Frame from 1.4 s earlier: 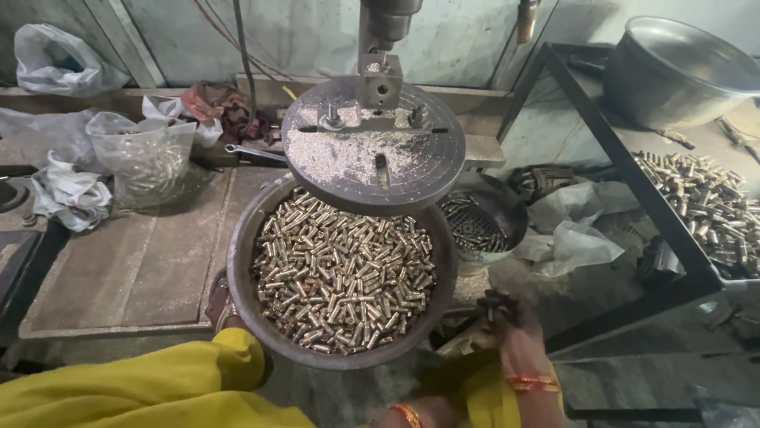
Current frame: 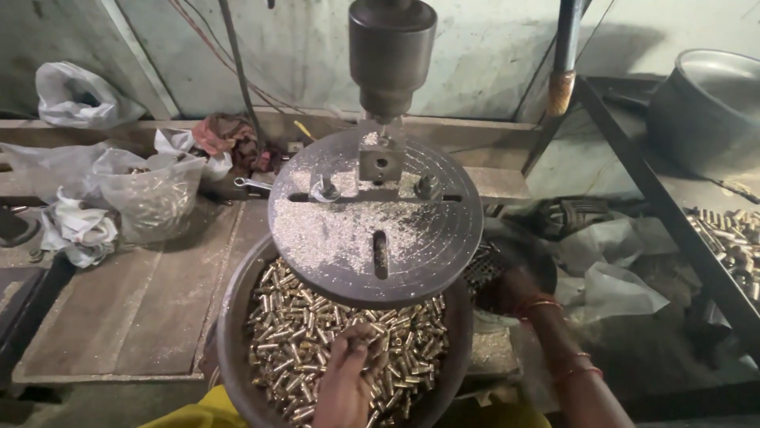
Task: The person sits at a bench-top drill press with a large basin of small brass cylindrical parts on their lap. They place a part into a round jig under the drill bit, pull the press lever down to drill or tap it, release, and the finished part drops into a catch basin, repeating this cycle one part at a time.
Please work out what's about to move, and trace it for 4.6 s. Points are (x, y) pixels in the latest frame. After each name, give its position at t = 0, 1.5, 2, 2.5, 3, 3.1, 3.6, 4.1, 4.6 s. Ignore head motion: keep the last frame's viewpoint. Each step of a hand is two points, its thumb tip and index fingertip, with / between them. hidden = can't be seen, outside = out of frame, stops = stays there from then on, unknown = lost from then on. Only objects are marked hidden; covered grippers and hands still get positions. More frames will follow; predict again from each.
round metal jig with pin: hidden (451, 350) (412, 375) (407, 383) (406, 377) (409, 378) (401, 302) (392, 155) (394, 171)
drill press lever with orange tip: (565, 53) (565, 53) (565, 53) (565, 53) (565, 53) (565, 53) (565, 53) (565, 53) outside
small brass cylinder: hidden (487, 311) (437, 354) (426, 352) (427, 360) (429, 364) (412, 265) hidden hidden
left hand: (359, 346)/(370, 329) (454, 348)/(457, 333) (413, 387)/(426, 356) (395, 389)/(408, 371) (375, 387)/(406, 383) (385, 389)/(410, 388) (400, 315)/(409, 297) (363, 181)/(408, 150) (393, 177)/(373, 82)
right hand: (489, 294)/(496, 295) (500, 304)/(494, 286) (455, 348)/(456, 334) (444, 336)/(441, 316) (445, 360)/(440, 345) (443, 360)/(441, 346) (448, 329)/(453, 291) (444, 350)/(433, 338) (520, 11)/outside

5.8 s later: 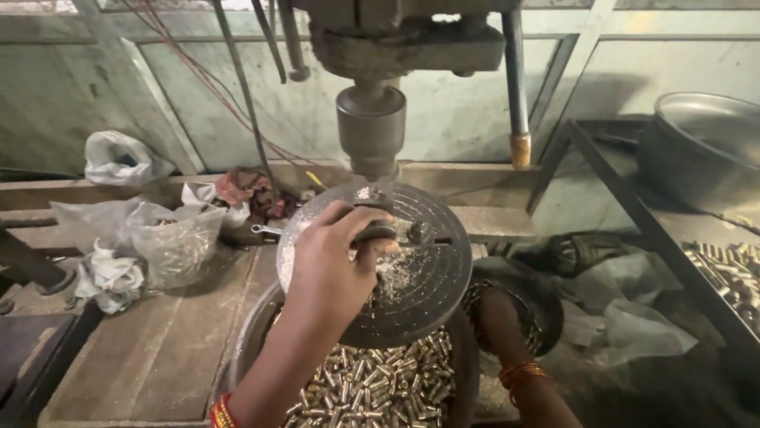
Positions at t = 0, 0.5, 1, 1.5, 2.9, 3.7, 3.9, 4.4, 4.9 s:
round metal jig with pin: (374, 233) (349, 241) (364, 251) (376, 227) (373, 236) (393, 264) (362, 229) (371, 217) (373, 225)
small brass cylinder: hidden (489, 242) (404, 242) hidden hidden hidden hidden hidden hidden
left hand: (383, 243)/(385, 216) (358, 252)/(366, 229) (369, 255)/(381, 233) (362, 226)/(344, 185) (386, 244)/(381, 213) (385, 263)/(403, 246) (372, 241)/(373, 216) (370, 220)/(334, 156) (372, 230)/(344, 161)
right hand: (481, 308)/(483, 308) (500, 246)/(496, 239) (415, 250)/(408, 231) (475, 222)/(478, 199) (499, 302)/(499, 297) (434, 249)/(426, 239) (412, 244)/(410, 222) (478, 174)/(529, 146) (496, 69)/(508, 52)

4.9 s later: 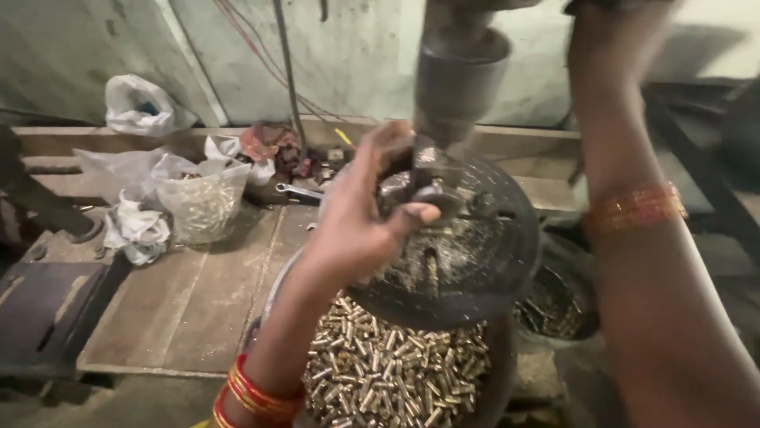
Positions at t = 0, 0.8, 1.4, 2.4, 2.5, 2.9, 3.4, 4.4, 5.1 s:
round metal jig with pin: (433, 202) (438, 205) (438, 223) (439, 245) (438, 249) (442, 199) (445, 203) (436, 194) (435, 222)
small brass cylinder: hidden hidden (523, 221) (480, 247) (473, 244) hidden hidden hidden hidden
left hand: (432, 209)/(402, 119) (440, 215)/(453, 184) (441, 234)/(456, 210) (428, 239)/(451, 256) (429, 235)/(443, 244) (425, 207)/(437, 177) (447, 210)/(413, 122) (452, 203)/(451, 171) (431, 222)/(453, 202)
right hand: (599, 8)/outside (526, 278)/(527, 272) (549, 222)/(547, 215) (501, 252)/(510, 257) (498, 249)/(502, 244) (501, 231)/(497, 208) (609, 13)/outside (531, 266)/(534, 266) (489, 221)/(490, 206)

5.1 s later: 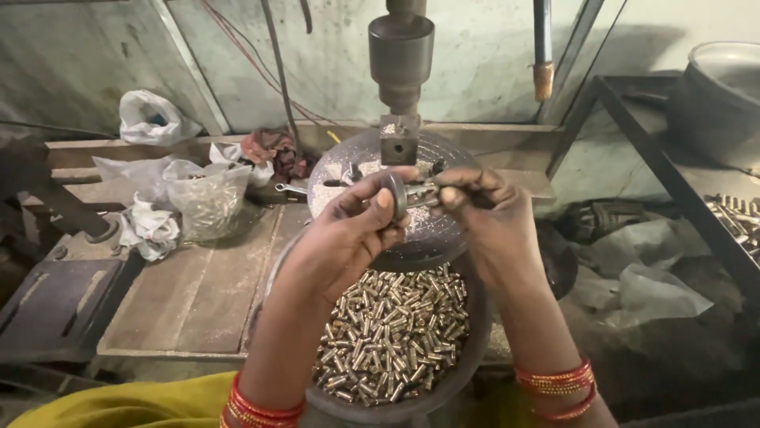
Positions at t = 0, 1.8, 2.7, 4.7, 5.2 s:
round metal jig with pin: (395, 195) (395, 178) (368, 186) (394, 172) (393, 171)
drill press lever with orange tip: (543, 45) hidden (527, 40) stops
left hand: (390, 194)/(410, 179) (393, 181)/(362, 128) (378, 193)/(380, 177) (394, 177)/(360, 110) (398, 177)/(404, 151)

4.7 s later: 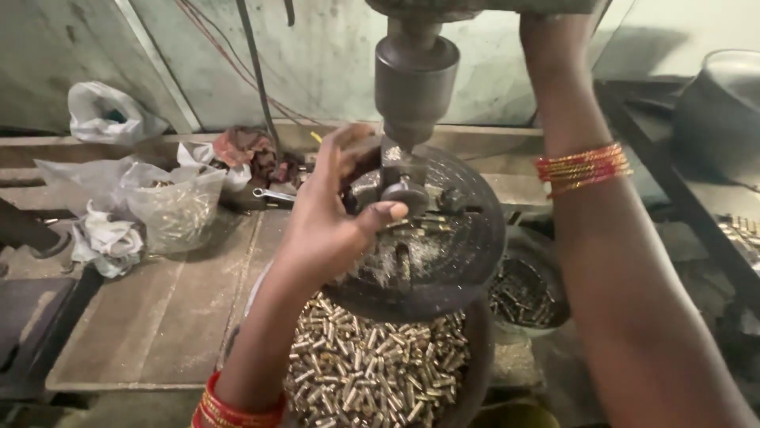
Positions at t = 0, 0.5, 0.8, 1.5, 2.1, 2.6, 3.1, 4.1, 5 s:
round metal jig with pin: (404, 200) (404, 200) (399, 215) (424, 232) (389, 202) (387, 194) (398, 191) (390, 205) (381, 237)
drill press lever with orange tip: (593, 42) (593, 42) (593, 42) (593, 42) (593, 42) (558, 15) (561, 15) (568, 12) (568, 12)
left hand: (404, 206)/(361, 121) (410, 207)/(418, 177) (417, 220)/(413, 188) (417, 232)/(446, 210) (384, 211)/(395, 178) (394, 202)/(353, 116) (397, 199)/(355, 121) (408, 214)/(403, 188) (382, 238)/(402, 216)

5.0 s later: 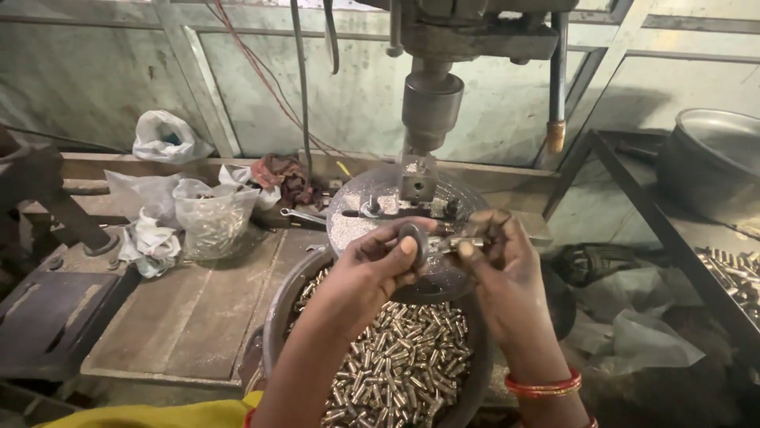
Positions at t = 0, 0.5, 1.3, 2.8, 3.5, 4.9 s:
round metal jig with pin: (412, 244) (417, 249) (415, 225) (420, 215) (422, 211) (410, 208)
small brass cylinder: (461, 244) (443, 247) (423, 201) hidden hidden hidden
left hand: (414, 243)/(430, 229) (409, 245)/(431, 234) (406, 228)/(425, 208) (425, 221)/(396, 164) (429, 216)/(429, 197) (399, 212)/(408, 187)
right hand: (463, 244)/(472, 222) (464, 262)/(459, 238) (464, 257)/(458, 231) (544, 57)/(555, 39) (501, 311)/(505, 311) (454, 248)/(449, 229)

